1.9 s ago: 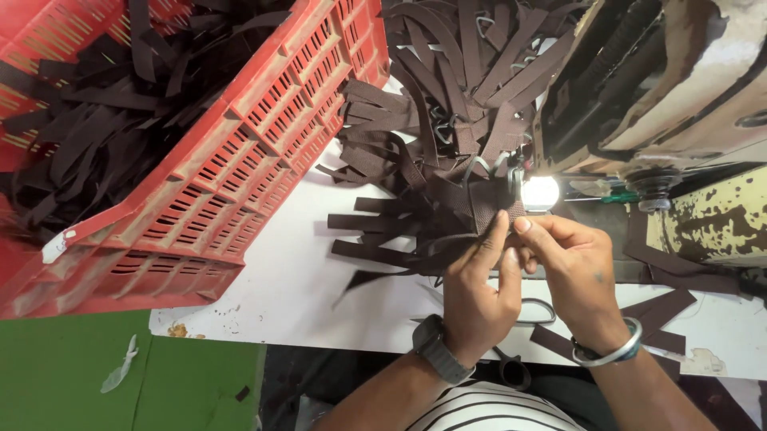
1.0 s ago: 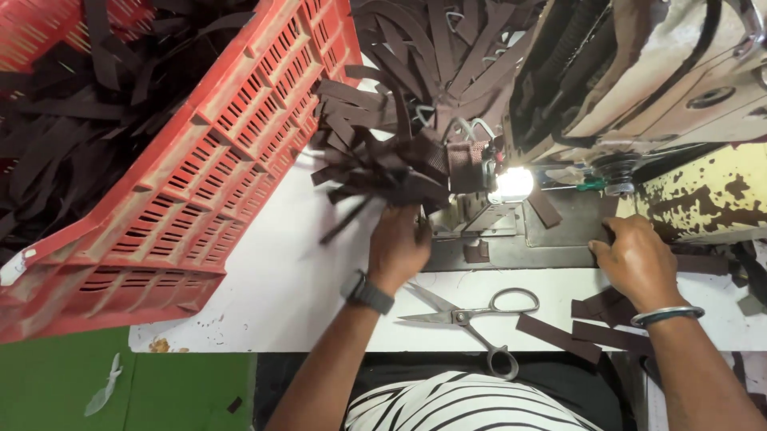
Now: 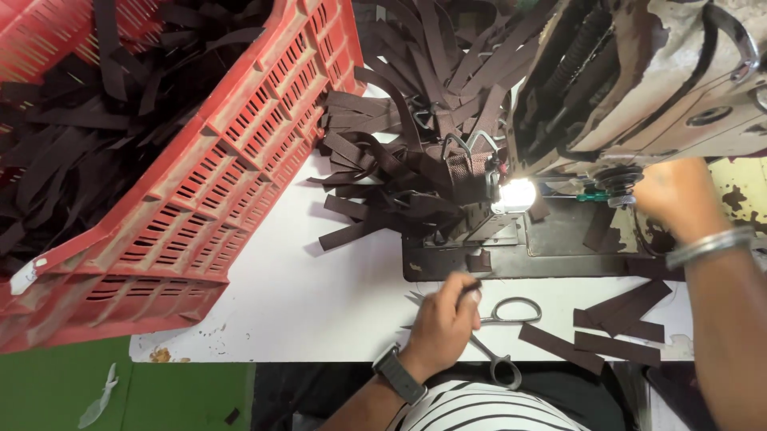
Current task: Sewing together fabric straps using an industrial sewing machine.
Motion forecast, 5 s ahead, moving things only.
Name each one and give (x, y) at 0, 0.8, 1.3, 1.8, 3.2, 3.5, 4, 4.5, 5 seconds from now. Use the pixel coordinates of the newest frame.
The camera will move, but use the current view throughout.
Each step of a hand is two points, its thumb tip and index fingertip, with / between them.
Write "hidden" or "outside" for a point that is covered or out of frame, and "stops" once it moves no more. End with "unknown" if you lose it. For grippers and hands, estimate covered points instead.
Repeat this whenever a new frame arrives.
metal scissors: (478, 326) (478, 326) (465, 298) (469, 294) (478, 304) stops
short brown strap: (472, 287) (496, 305) (497, 328) (475, 320) (467, 268) (477, 265) (493, 271) (513, 273) (470, 268)
bunch of triangular metal rings: hidden hidden hidden (655, 169) (546, 224) (556, 231) stops
triangular metal ring: hidden hidden hidden hidden hidden (559, 226) (511, 264) (502, 279) (508, 301)
left hand: (473, 295)/(482, 289) (478, 309)/(482, 311) (481, 327)/(474, 329) (459, 310)/(461, 312) (459, 276)/(469, 268) (468, 269)/(472, 253) (479, 272)/(493, 262) (500, 270)/(490, 268) (461, 252)/(449, 226)
right hand: (649, 190)/(649, 195) (671, 149)/(662, 154) unknown

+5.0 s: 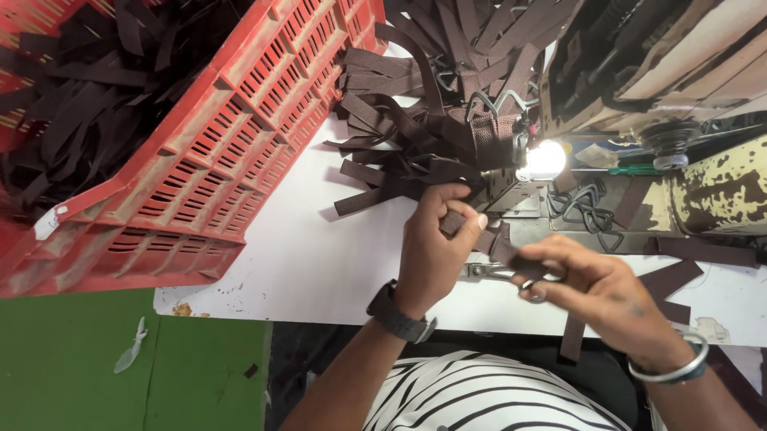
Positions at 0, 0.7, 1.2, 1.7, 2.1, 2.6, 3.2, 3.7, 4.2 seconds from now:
short brown strap: (489, 243) (523, 237) (528, 248) (533, 256) (526, 241) (524, 205) (516, 192) (518, 185) (502, 180)
triangular metal ring: (527, 278) (523, 268) hidden hidden hidden (524, 238) (517, 223) (518, 217) (520, 207)
left hand: (481, 225)/(470, 197) (516, 228)/(537, 203) (520, 232)/(527, 211) (526, 242)/(534, 227) (520, 227)/(525, 215) (512, 188)/(508, 167) (505, 160)/(503, 148) (510, 163)/(505, 137) (462, 188)/(460, 156)
right hand: (539, 290)/(521, 253) (545, 280)/(537, 268) (544, 252)/(536, 244) (546, 249)/(539, 246) (537, 249)/(520, 246) (536, 202)/(521, 216) (521, 180)/(514, 199) (521, 199)/(515, 209) (530, 231)/(506, 241)

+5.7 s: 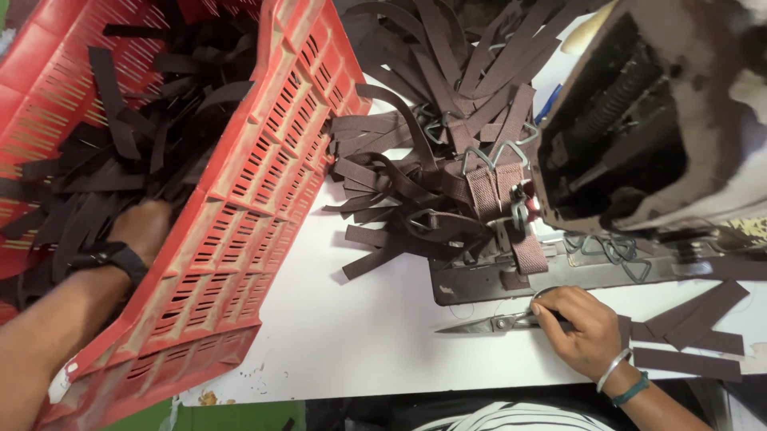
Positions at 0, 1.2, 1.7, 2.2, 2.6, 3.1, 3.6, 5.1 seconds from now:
short brown strap: (529, 253) (529, 253) (529, 253) (529, 253) (529, 253) (529, 253) (529, 253) (547, 256)
bunch of long brown straps: (162, 192) hidden (236, 245) (345, 277) (350, 262) (357, 262) (357, 269) (357, 269)
long brown strap: hidden hidden hidden hidden hidden hidden (448, 314) (614, 310)
long brown strap: hidden hidden (290, 218) (227, 214) stops
right hand: (538, 307)/(535, 311) (550, 307)/(547, 311) (550, 311)/(550, 315) (543, 303)/(542, 307) (542, 301)/(540, 304) (542, 301)/(540, 305) (573, 318)/(561, 290) (603, 255)/(589, 238)

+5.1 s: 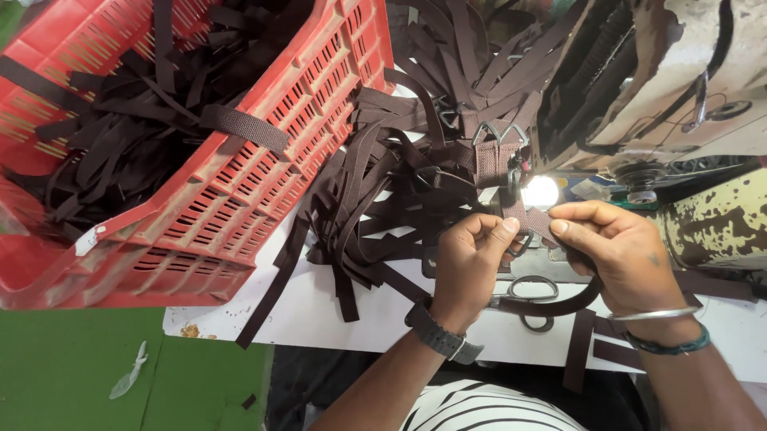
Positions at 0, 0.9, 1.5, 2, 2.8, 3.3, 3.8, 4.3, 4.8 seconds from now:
triangular metal ring: (520, 243) (515, 244) (507, 249) hidden hidden hidden (526, 191) stops
long brown strap: (563, 275) (542, 250) (524, 221) (524, 216) (540, 192) (539, 191) (488, 184) (489, 176) (494, 159)
left hand: (513, 225)/(517, 234) (508, 222)/(509, 207) (506, 221)/(511, 209) (494, 211)/(496, 199) (503, 179)/(504, 165) (497, 177)/(527, 140) (499, 211)/(488, 173) (493, 192)/(493, 158) (497, 212)/(492, 180)
right hand: (562, 230)/(553, 215) (541, 226)/(535, 211) (547, 251)/(550, 247) (506, 247)/(490, 260) (512, 210)/(497, 222) (511, 210)/(500, 223) (541, 204)/(543, 191) (543, 186)/(543, 187) (551, 199)/(559, 208)

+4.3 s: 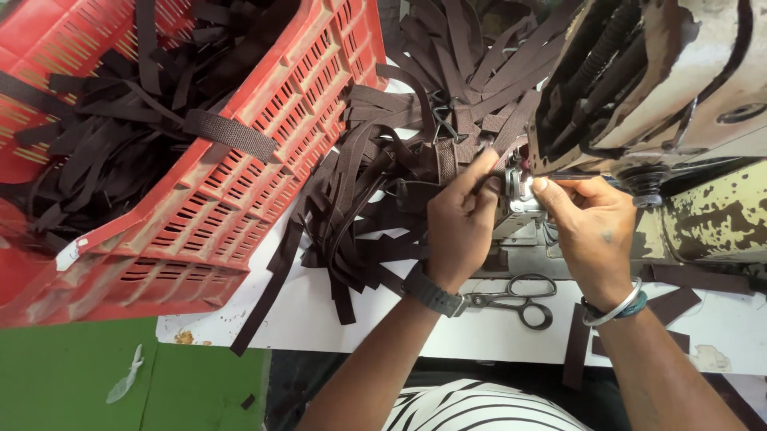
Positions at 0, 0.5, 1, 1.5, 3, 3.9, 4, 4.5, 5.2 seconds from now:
triangular metal ring: (526, 189) (529, 191) (511, 164) (510, 139) stops
long brown strap: (489, 180) (493, 164) (469, 180) (461, 132) stops
short brown strap: hidden hidden hidden hidden (623, 224) (487, 273) (495, 275) (522, 277) (497, 264)
left hand: (492, 192)/(491, 156) (496, 212)/(490, 179) (528, 258)/(501, 203) (490, 247)/(486, 238) (511, 277)/(520, 266) (473, 281)/(482, 264) (481, 283)/(492, 264) (500, 280)/(505, 262) (473, 254)/(468, 234)
right hand: (543, 185)/(542, 186) (551, 198)/(559, 208) (520, 220)/(511, 236) (586, 239)/(585, 221) (623, 237)/(627, 228) (527, 275)/(524, 264) (540, 269)/(529, 257) (527, 277)/(516, 270) (545, 308)/(527, 287)

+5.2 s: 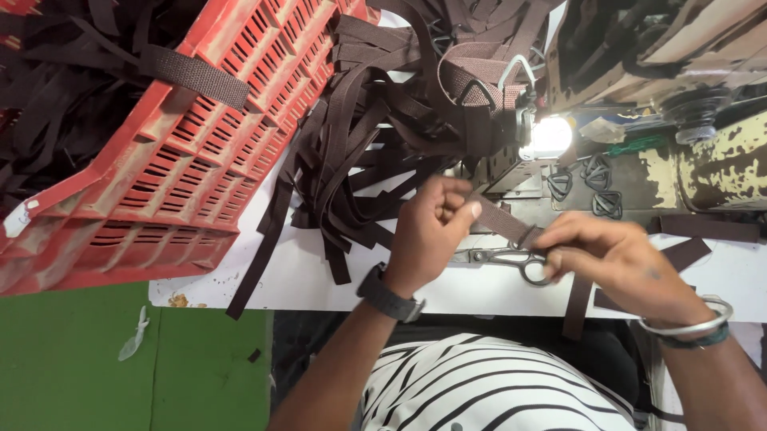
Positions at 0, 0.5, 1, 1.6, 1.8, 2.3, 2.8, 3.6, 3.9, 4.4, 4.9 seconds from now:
short brown strap: (501, 221) (527, 228) (527, 229) (522, 185) (517, 186) (519, 171) (519, 171) (519, 171) (519, 171) (522, 176) (521, 178)
triangular metal ring: (532, 243) (525, 252) (524, 240) (523, 225) (517, 218) hidden hidden hidden (527, 192) (531, 204) (527, 205)
long brown strap: hidden hidden hidden hidden hidden hidden (395, 216) (468, 225) (543, 241) (590, 211) (566, 207)
left hand: (475, 211)/(469, 190) (513, 217)/(520, 190) (518, 221)/(523, 210) (506, 168)/(494, 143) (502, 158)/(494, 138) (407, 197)/(408, 182) (383, 205)/(385, 208) (440, 256)/(441, 259) (488, 231)/(476, 221) (527, 192)/(524, 189) (519, 184)/(520, 195)
right hand: (553, 268)/(533, 246) (540, 232)/(533, 230) (538, 230)/(530, 216) (531, 192)/(519, 206) (521, 179)/(513, 197) (543, 214)/(527, 204) (540, 237)/(528, 237) (485, 218)/(469, 199) (554, 241)/(533, 226) (593, 183)/(584, 166) (555, 171)/(550, 167)

